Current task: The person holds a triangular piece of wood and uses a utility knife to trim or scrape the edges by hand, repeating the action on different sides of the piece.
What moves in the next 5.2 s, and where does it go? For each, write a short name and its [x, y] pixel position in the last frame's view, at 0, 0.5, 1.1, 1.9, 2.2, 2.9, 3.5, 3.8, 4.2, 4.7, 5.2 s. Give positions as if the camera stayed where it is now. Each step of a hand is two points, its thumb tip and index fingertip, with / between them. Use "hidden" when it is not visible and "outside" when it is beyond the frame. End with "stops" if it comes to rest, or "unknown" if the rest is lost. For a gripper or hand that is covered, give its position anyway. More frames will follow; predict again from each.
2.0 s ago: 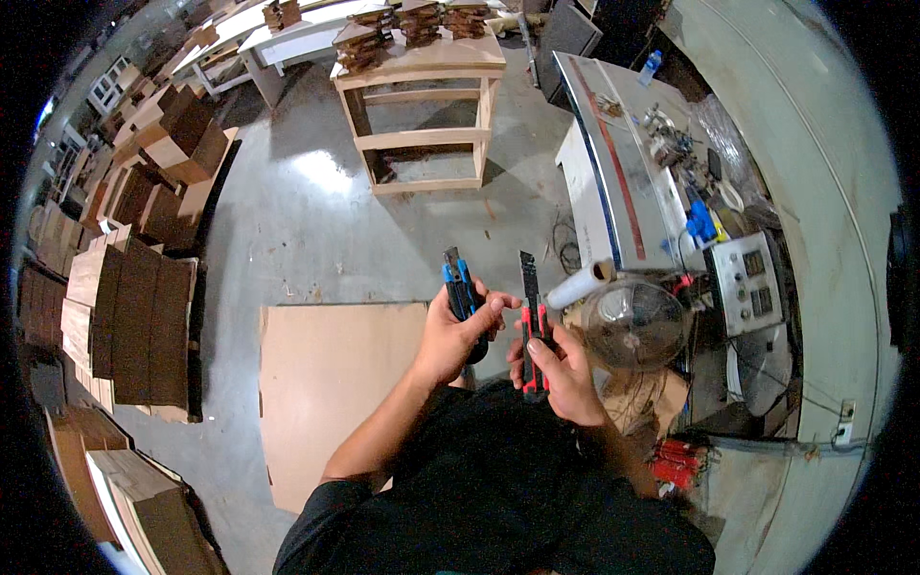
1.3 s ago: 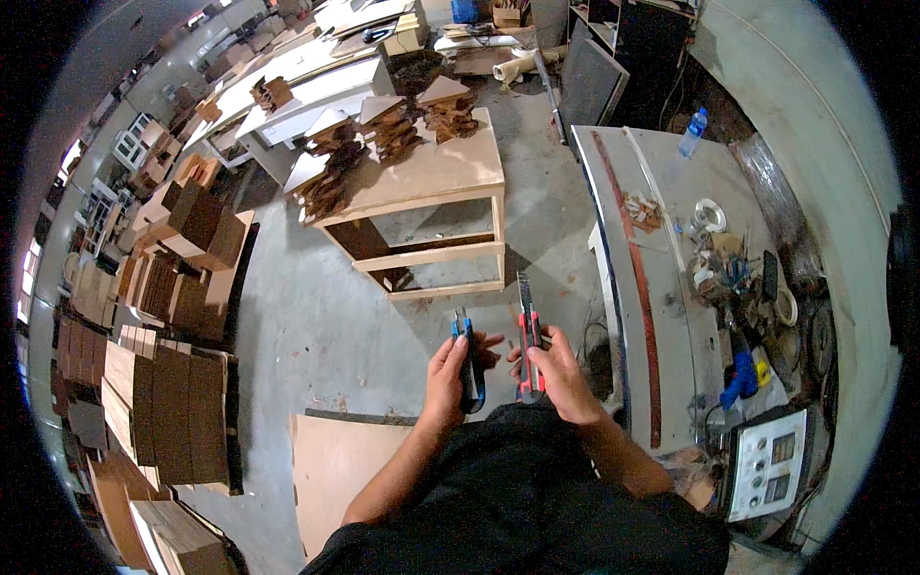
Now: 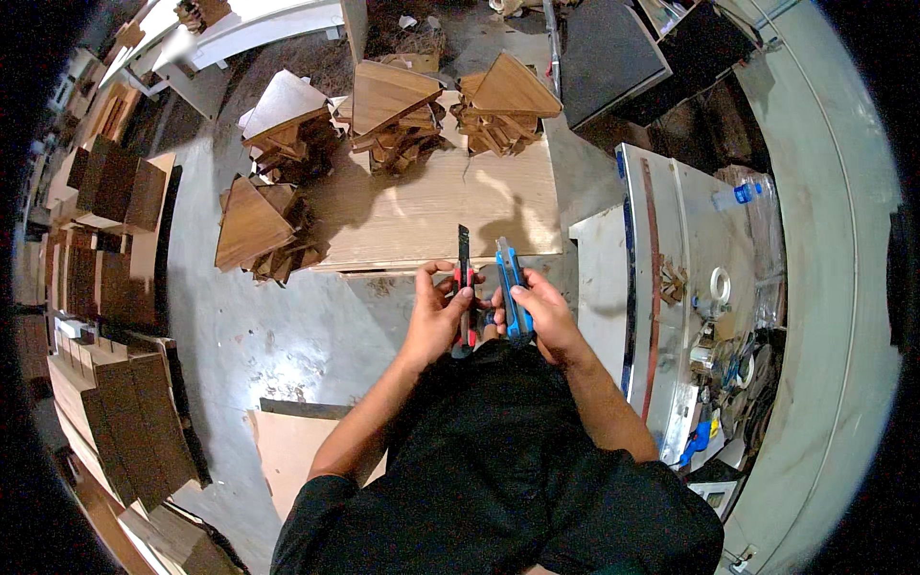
blue and black utility knife: [513, 292] [522, 279] [539, 287] [546, 296] [563, 294] [561, 286] [555, 295] [549, 292] [541, 308] [539, 327] [532, 320]
red and black utility knife: [466, 290] [475, 272] [443, 206] [433, 227] stops
left hand: [468, 288]/[456, 265] [477, 266]/[475, 253] [442, 241]/[446, 205] [510, 264]/[505, 222] [554, 315]/[561, 250] [561, 310]/[572, 264] [563, 324]/[571, 274] [558, 322]/[568, 273] [550, 325]/[570, 290] [541, 324]/[567, 308] [535, 317]/[557, 302]
right hand: [515, 282]/[505, 276] [526, 273]/[512, 268] [541, 303]/[527, 269] [546, 297]/[536, 277] [554, 294]/[546, 270] [550, 318]/[525, 281] [552, 294]/[527, 288] [546, 294]/[523, 283] [537, 308]/[522, 287] [541, 323]/[536, 277] [539, 318]/[539, 278]

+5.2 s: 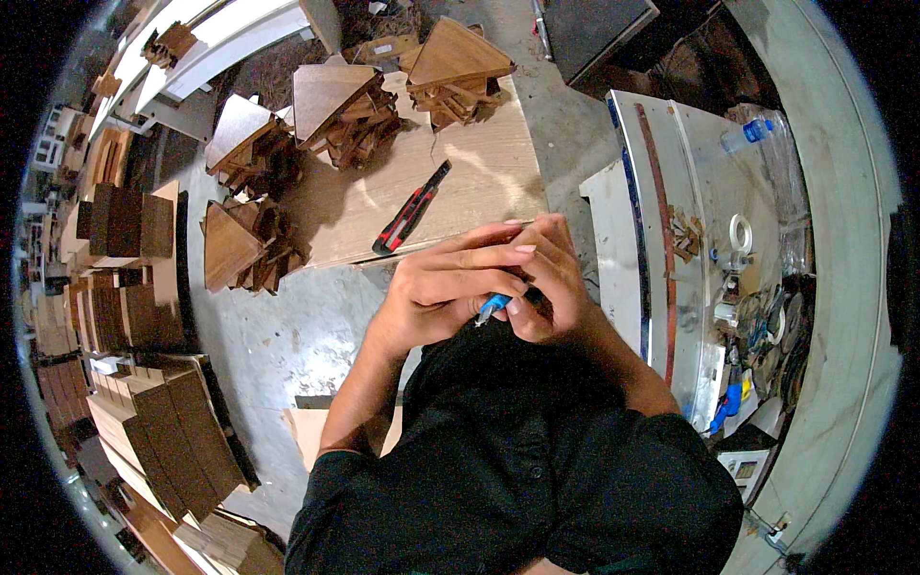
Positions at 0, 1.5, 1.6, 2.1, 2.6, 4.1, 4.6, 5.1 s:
blue and black utility knife: [496, 305] [482, 248] [484, 246] [497, 262] [464, 274] [275, 369] [290, 311] hidden
left hand: [501, 300]/[520, 283] [454, 213]/[495, 214] [459, 212]/[499, 211] [478, 246]/[501, 229] [444, 262]/[467, 239] [259, 398]/[260, 372] [268, 444]/[268, 435] [309, 430]/[320, 429]
right hand: [505, 301]/[501, 257] [491, 255]/[470, 253] [494, 254]/[474, 258] [502, 241]/[479, 250] [456, 248]/[440, 248] [279, 364]/[289, 372] [282, 309]/[286, 316] [137, 82]/[137, 89]

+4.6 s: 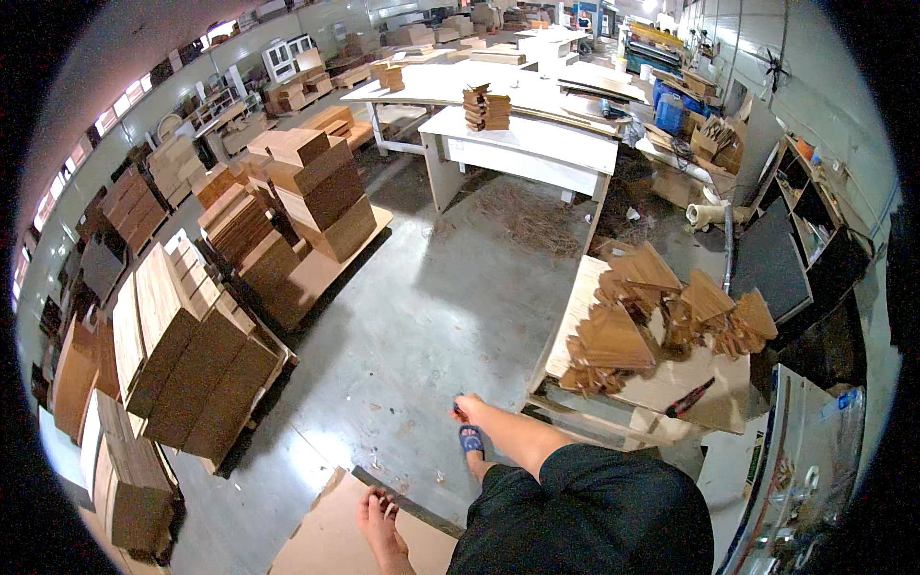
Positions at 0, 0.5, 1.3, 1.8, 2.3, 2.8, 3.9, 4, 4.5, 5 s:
red and black utility knife: [690, 398] [690, 398] [690, 398] [690, 398] [690, 398] [719, 405] [799, 429] [802, 429] [792, 426] [773, 434]
triangular wood piece: [756, 315] [756, 315] [756, 315] [756, 315] [756, 315] [756, 315] [734, 309] [742, 307] [723, 415] [720, 417]
left hand: [373, 494]/[376, 487] [378, 503]/[384, 508] [397, 432]/[399, 439] [467, 477]/[458, 477] [639, 436]/[641, 421] [699, 420]/[701, 403] [748, 330]/[745, 293] [753, 331]/[755, 293] [714, 452]/[738, 409] [723, 444]/[727, 398]
right hand: [453, 397]/[451, 405] [522, 117]/[510, 121] [492, 448]/[497, 435] [556, 500]/[564, 484] [618, 529]/[621, 508] [701, 459]/[699, 448] [790, 420]/[782, 418] [792, 419]/[784, 417] [780, 419]/[772, 419] [761, 431]/[751, 429]

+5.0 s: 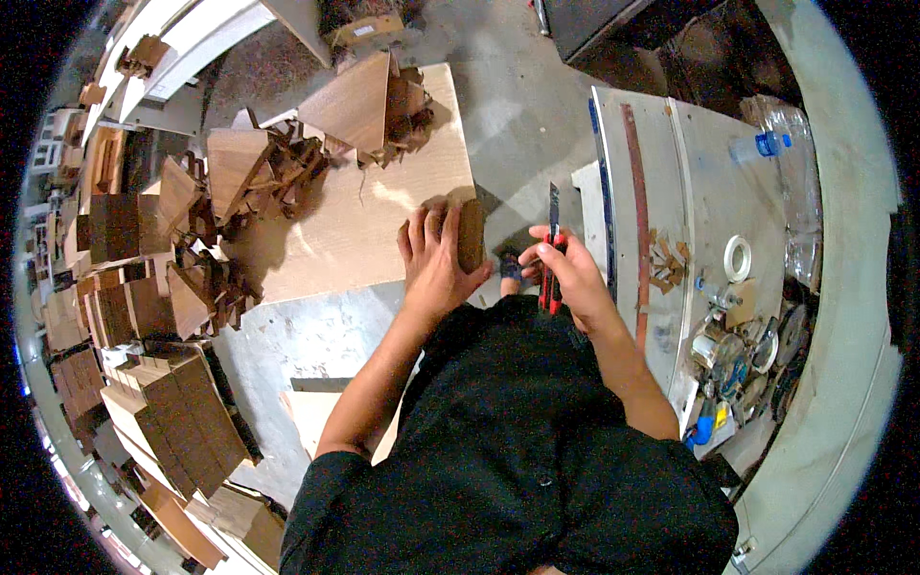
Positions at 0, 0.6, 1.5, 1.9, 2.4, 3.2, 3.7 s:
red and black utility knife: [551, 262] [549, 261] [520, 254] [518, 259] [518, 258] [515, 265] [513, 265]
triangular wood piece: [454, 236] [466, 238] [465, 251] [466, 251] stops
left hand: [490, 266]/[456, 203] [478, 272]/[485, 209] [484, 274]/[484, 233] stops
right hand: [544, 244]/[532, 234] [542, 269]/[541, 260] [520, 293]/[532, 296] [518, 298]/[527, 306] [516, 299]/[526, 307] [508, 297]/[520, 299] [508, 296]/[520, 292]

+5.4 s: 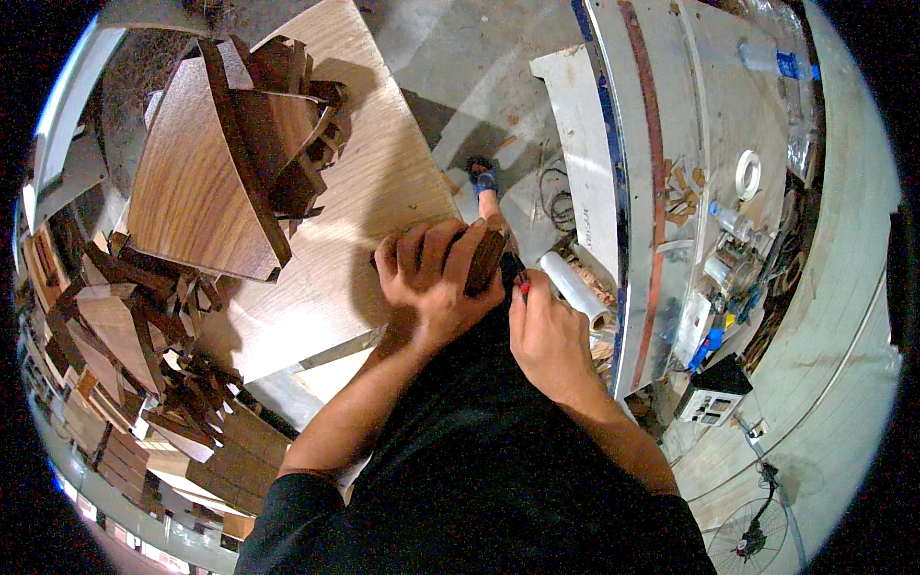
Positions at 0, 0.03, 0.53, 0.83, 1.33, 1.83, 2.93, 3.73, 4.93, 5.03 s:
red and black utility knife: [520, 279] [521, 278] [518, 281] [514, 272] [531, 244] [560, 296] [610, 291] [522, 279] [509, 281] [506, 282]
triangular wood piece: [463, 256] [463, 255] [463, 259] [464, 260] [460, 259] [450, 251] [474, 295] [459, 267] stops
left hand: [485, 269]/[482, 226] [485, 269]/[482, 226] [487, 271]/[481, 228] [487, 272]/[479, 229] [486, 272]/[480, 230] [510, 265]/[488, 220] [472, 155]/[453, 135] [478, 273]/[463, 232] [471, 282]/[461, 242] [470, 283]/[460, 244]
right hand: [519, 297]/[529, 279] [519, 297]/[529, 279] [512, 297]/[527, 279] [514, 294]/[525, 275] [522, 252]/[531, 255] [553, 273]/[528, 278] [605, 269]/[580, 272] [535, 303]/[547, 288] [528, 321]/[535, 316] [527, 321]/[533, 315]

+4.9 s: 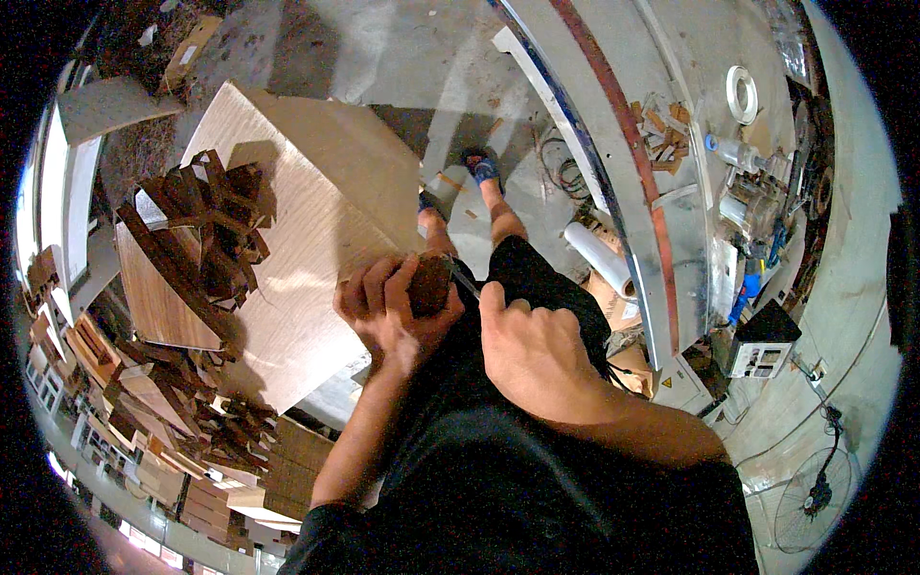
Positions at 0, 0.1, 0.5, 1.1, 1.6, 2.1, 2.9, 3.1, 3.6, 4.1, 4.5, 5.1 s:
right hand: [500, 322]/[506, 316] [500, 321]/[505, 315] [499, 318]/[505, 308] [499, 314]/[502, 295] [509, 291]/[519, 285] [497, 321]/[504, 310] [483, 330]/[495, 320] [482, 329]/[492, 319] [491, 328]/[499, 317] [495, 332]/[502, 316] [499, 330]/[503, 310] [499, 326]/[502, 308]

